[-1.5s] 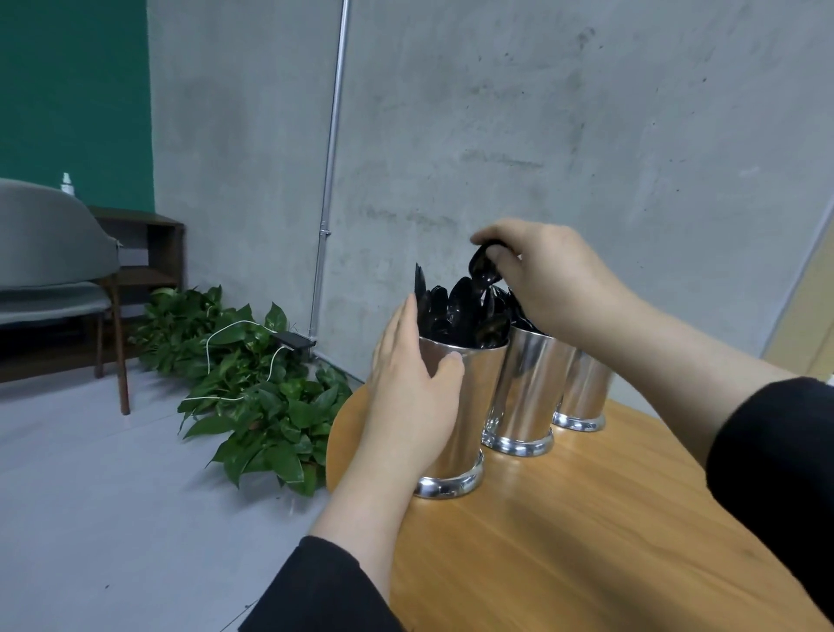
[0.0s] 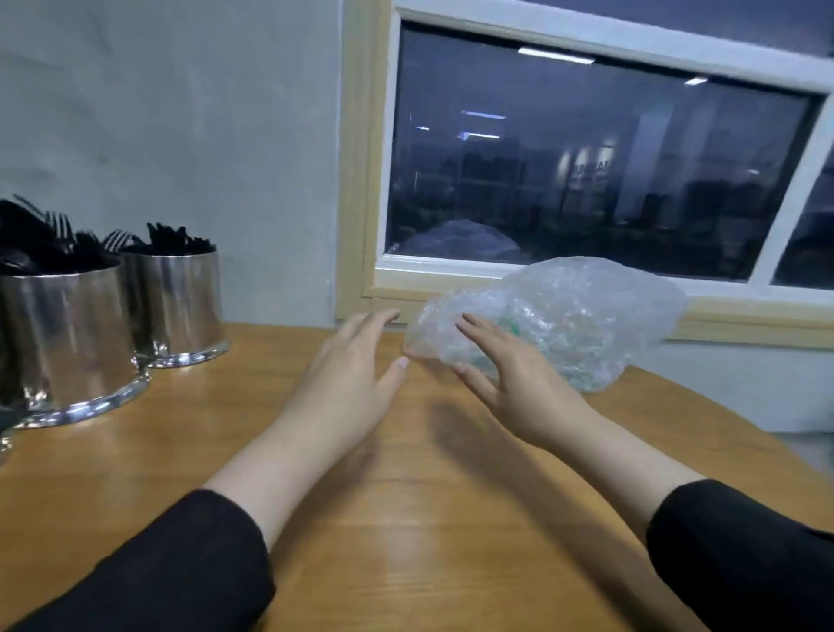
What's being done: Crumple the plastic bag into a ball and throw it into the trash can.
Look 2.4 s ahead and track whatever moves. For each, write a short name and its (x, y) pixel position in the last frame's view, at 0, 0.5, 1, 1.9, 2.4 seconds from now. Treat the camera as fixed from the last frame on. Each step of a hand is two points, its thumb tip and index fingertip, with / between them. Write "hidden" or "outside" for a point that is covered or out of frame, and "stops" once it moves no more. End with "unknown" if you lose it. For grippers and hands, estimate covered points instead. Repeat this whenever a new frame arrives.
clear plastic bag with green print: (554, 322) (560, 341) (607, 385) (707, 443) outside
left hand: (404, 356)/(395, 306) (534, 377)/(511, 313) (564, 409)/(533, 414) (679, 427)/(670, 439) outside
right hand: (453, 364)/(457, 316) (528, 386)/(538, 356) (596, 425)/(600, 393) (697, 439)/(696, 410) outside

